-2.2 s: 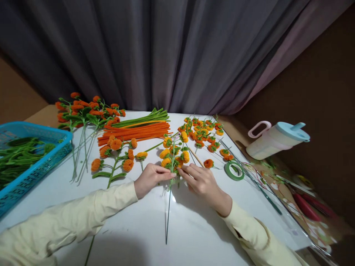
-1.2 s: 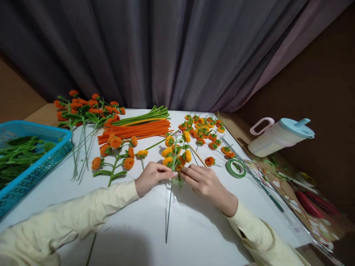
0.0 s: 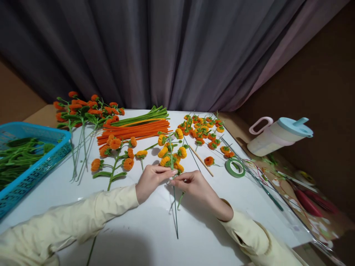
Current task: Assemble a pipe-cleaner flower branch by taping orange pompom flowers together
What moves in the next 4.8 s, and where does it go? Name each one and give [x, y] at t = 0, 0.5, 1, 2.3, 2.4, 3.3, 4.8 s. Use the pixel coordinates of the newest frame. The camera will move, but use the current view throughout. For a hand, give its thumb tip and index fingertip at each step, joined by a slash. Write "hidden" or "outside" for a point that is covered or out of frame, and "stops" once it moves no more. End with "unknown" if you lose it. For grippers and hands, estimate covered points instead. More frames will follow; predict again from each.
thin green floral tape roll: hidden hidden hidden [192, 189] [192, 189] [159, 212] [181, 196]
green pipe-cleaner leaf: hidden hidden hidden [187, 190] [194, 184] [197, 168] [196, 168]
right hand: [172, 181]/[172, 189] [171, 180]/[171, 188] [175, 182]/[179, 192] [195, 186]/[191, 191] [200, 184]/[199, 189] [168, 238]/[155, 222] [206, 170]/[194, 167]

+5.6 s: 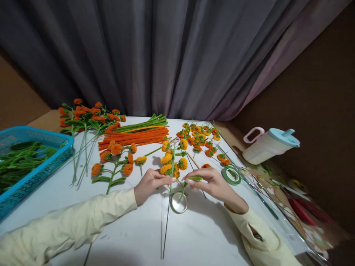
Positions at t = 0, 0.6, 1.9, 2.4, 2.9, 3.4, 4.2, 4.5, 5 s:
left hand: [175, 180]/[177, 182] [177, 181]/[179, 181] [177, 181]/[179, 185] [178, 181]/[180, 182] [179, 183]/[179, 188] [179, 184]/[179, 189] [176, 178]/[178, 180] [176, 179]/[178, 181] [176, 179]/[179, 178]
right hand: [187, 183]/[185, 183] [200, 176]/[189, 176] [182, 183]/[180, 182] [187, 180]/[180, 179] [185, 181]/[181, 182] [184, 184]/[179, 182] [181, 182]/[179, 177] [187, 180]/[182, 179] [186, 182]/[179, 181]

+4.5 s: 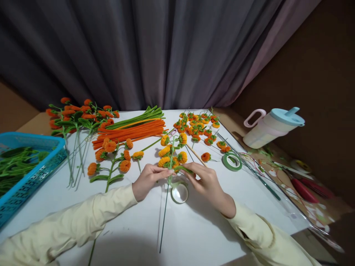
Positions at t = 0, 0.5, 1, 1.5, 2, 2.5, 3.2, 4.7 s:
left hand: [173, 172]/[176, 173] [174, 172]/[177, 171] [176, 175]/[177, 180] [176, 176]/[178, 179] [173, 170]/[174, 176] [175, 171]/[172, 175] [173, 171]/[172, 175] [172, 169]/[168, 179]
right hand: [184, 171]/[180, 171] [184, 173]/[177, 174] [183, 175]/[178, 171] [181, 176]/[177, 179] [169, 189]/[170, 185] [166, 182]/[169, 185] [166, 181]/[170, 190] [169, 180]/[168, 187]

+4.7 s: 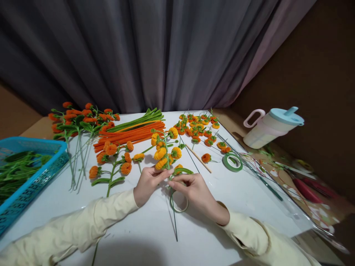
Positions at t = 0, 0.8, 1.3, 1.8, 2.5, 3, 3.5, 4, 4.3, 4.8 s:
yellow-orange pompom flower branch: [168, 160] [169, 163] [169, 163] [168, 162] [168, 164] [175, 169] [180, 170] [178, 154] [180, 152] [176, 154]
thin green floral tape roll: [179, 201] [182, 195] [182, 195] [182, 195] [183, 198] [179, 219] [182, 222] [183, 213] [187, 196] [185, 200]
green pipe-cleaner leaf: [184, 171] [183, 170] [182, 169] [180, 167] [179, 163] [193, 175] [199, 194] [176, 168] [168, 162] [167, 165]
left hand: [172, 170]/[168, 180] [174, 174]/[173, 180] [174, 174]/[173, 178] [174, 172]/[174, 177] [173, 169]/[169, 177] [182, 181]/[173, 184] [184, 194]/[175, 198] [178, 167]/[181, 173] [161, 160]/[174, 159] [167, 170]/[173, 171]
right hand: [169, 182]/[169, 189] [173, 181]/[182, 191] [175, 181]/[178, 190] [178, 182]/[177, 188] [172, 176]/[181, 185] [178, 194]/[182, 196] [173, 210]/[178, 207] [175, 175]/[179, 185] [178, 168]/[182, 177] [175, 172]/[177, 182]

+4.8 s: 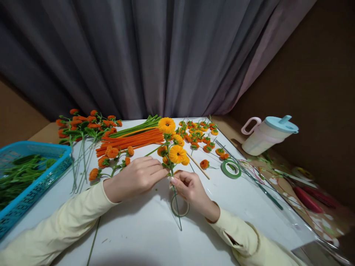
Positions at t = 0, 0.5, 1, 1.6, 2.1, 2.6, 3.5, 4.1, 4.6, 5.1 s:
yellow-orange pompom flower branch: [172, 160] [173, 162] [173, 158] [165, 164] [164, 164] [164, 165] [166, 167] [171, 168] [163, 165] [163, 167]
thin green floral tape roll: [180, 205] [179, 206] [182, 199] [182, 206] [182, 206] [182, 206] [183, 208] [181, 209] [180, 214] [182, 214]
green pipe-cleaner leaf: [164, 170] [163, 173] [162, 177] [159, 182] [158, 183] [157, 186] [162, 182] [166, 179] [175, 176] [178, 173]
left hand: [163, 175]/[169, 176] [161, 183]/[174, 181] [168, 167]/[171, 170] [173, 173]/[173, 169] [172, 171]/[169, 168] [171, 176]/[170, 172] [163, 184]/[168, 188] [170, 181]/[178, 176] [168, 173]/[168, 183] [167, 173]/[166, 182]
right hand: [171, 177]/[173, 187] [170, 179]/[174, 189] [172, 176]/[179, 187] [168, 181]/[176, 194] [167, 182]/[176, 194] [167, 187]/[173, 194] [168, 190]/[175, 193] [174, 184]/[176, 191] [167, 183]/[171, 189] [169, 174]/[169, 179]

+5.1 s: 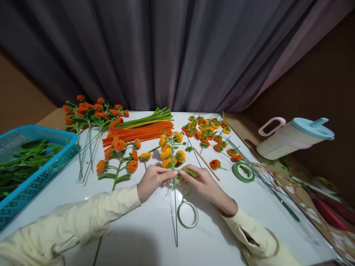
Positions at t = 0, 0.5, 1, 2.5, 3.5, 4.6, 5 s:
green pipe-cleaner leaf: [190, 173] [189, 176] [187, 178] [186, 175] [188, 174] [205, 169] [205, 175]
left hand: [178, 172]/[175, 181] [180, 175]/[178, 185] [180, 174]/[179, 184] [179, 173]/[180, 177] [179, 178]/[185, 178] [176, 179]/[181, 183] [175, 175]/[181, 181]
right hand: [180, 173]/[179, 178] [191, 181]/[184, 185] [185, 179]/[181, 177] [172, 179]/[174, 180] [186, 177]/[184, 174] [201, 169]/[196, 163] [194, 200]/[196, 199]

